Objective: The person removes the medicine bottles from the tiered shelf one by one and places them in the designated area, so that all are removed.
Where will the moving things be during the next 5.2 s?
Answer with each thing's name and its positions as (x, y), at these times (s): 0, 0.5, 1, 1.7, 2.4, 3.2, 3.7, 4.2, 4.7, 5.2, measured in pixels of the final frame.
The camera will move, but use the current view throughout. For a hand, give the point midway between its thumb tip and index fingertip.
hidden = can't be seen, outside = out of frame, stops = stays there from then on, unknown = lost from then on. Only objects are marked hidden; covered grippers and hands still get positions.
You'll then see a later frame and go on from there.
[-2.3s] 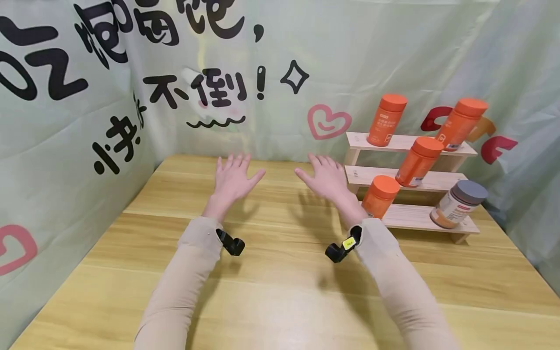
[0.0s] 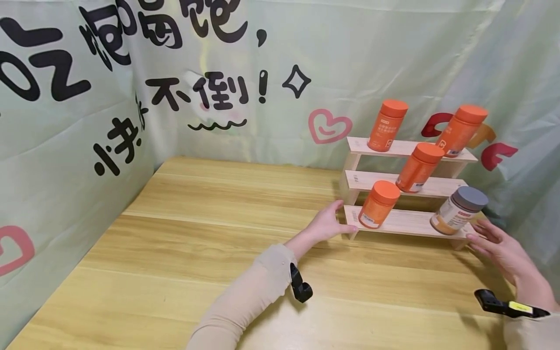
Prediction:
three-tier wooden shelf: (409, 187) (409, 187) (404, 187) (389, 187) (365, 185) (331, 185) (313, 186) (298, 185) (289, 185) (289, 185)
tall orange bottle: (461, 130) (460, 130) (457, 132) (440, 132) (414, 130) (377, 129) (357, 128) (343, 127) (333, 128) (333, 127)
tall orange bottle with B label: (388, 125) (387, 126) (383, 126) (366, 125) (340, 123) (305, 122) (286, 122) (271, 122) (262, 121) (262, 121)
tall orange bottle with barcode: (419, 168) (419, 167) (414, 168) (395, 167) (369, 165) (333, 165) (313, 164) (298, 164) (288, 164) (287, 164)
short orange bottle: (379, 204) (379, 204) (372, 204) (352, 202) (326, 200) (289, 200) (270, 200) (254, 200) (244, 200) (244, 199)
gray-lidded jar with white label: (458, 211) (457, 210) (452, 212) (433, 212) (405, 210) (368, 208) (349, 208) (333, 208) (322, 208) (322, 208)
left hand: (356, 215) (356, 216) (350, 215) (332, 213) (308, 211) (273, 211) (254, 212) (240, 212) (232, 211) (232, 211)

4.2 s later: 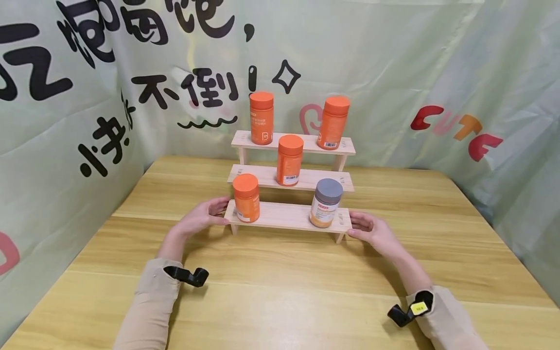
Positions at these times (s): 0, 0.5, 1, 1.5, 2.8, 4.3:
tall orange bottle: (333, 122) (323, 123) (323, 123) (323, 123) (323, 123) (347, 123)
right hand: (353, 223) (343, 223) (351, 212) (374, 170) (333, 115) (353, 119)

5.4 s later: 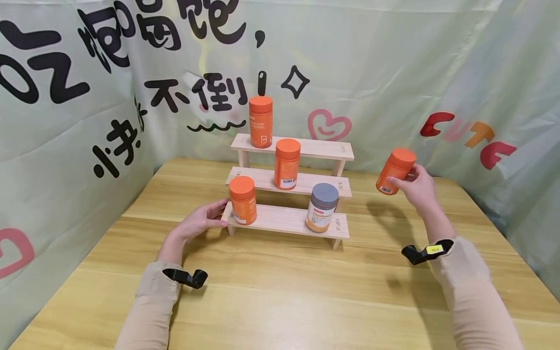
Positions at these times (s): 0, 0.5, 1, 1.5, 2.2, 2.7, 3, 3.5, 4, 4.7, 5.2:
tall orange bottle: (396, 171) (389, 185) (382, 191) stops
right hand: (403, 170) (396, 184) (390, 189) (389, 190) (397, 191) (409, 177) (409, 163) (390, 138) (355, 120) (311, 106) (286, 102)

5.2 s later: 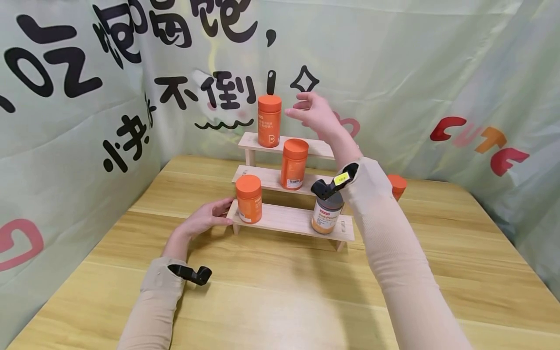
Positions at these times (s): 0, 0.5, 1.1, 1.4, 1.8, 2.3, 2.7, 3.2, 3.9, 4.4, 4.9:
tall orange bottle with B label: (269, 122) (269, 122) (269, 121) (269, 122) (277, 120) (302, 109) (327, 112) (360, 123) (414, 147) (440, 167) (438, 186)
right hand: (296, 102) (278, 107) (274, 109) (273, 109) (281, 106) (309, 96) (334, 100) (370, 110) (426, 136) (454, 158) (452, 179)

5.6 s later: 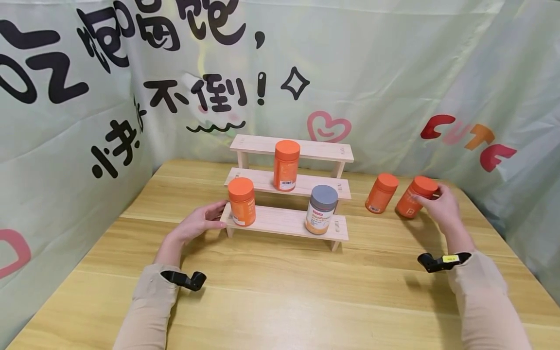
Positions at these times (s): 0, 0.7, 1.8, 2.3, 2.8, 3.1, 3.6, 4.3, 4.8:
right hand: (427, 191) (425, 194) (440, 175) (422, 152) (385, 141) (357, 137) (323, 140) (295, 149) (288, 154)

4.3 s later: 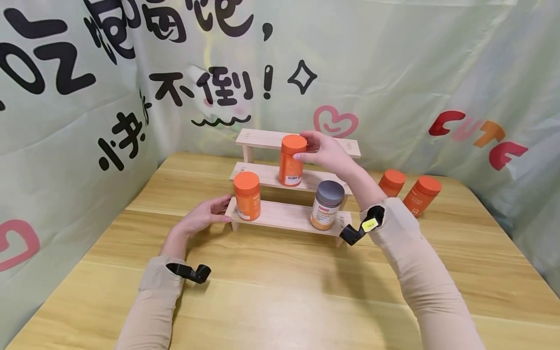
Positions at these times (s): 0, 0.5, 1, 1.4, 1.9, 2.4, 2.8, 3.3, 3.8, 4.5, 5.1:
tall orange bottle with barcode: (292, 160) (291, 161) (299, 160) (311, 158) (338, 158) (374, 159) (404, 169) (418, 193) (413, 206) (411, 211) (410, 211)
right hand: (301, 144) (295, 149) (304, 148) (318, 145) (346, 144) (384, 146) (417, 157) (433, 183) (428, 198) stops

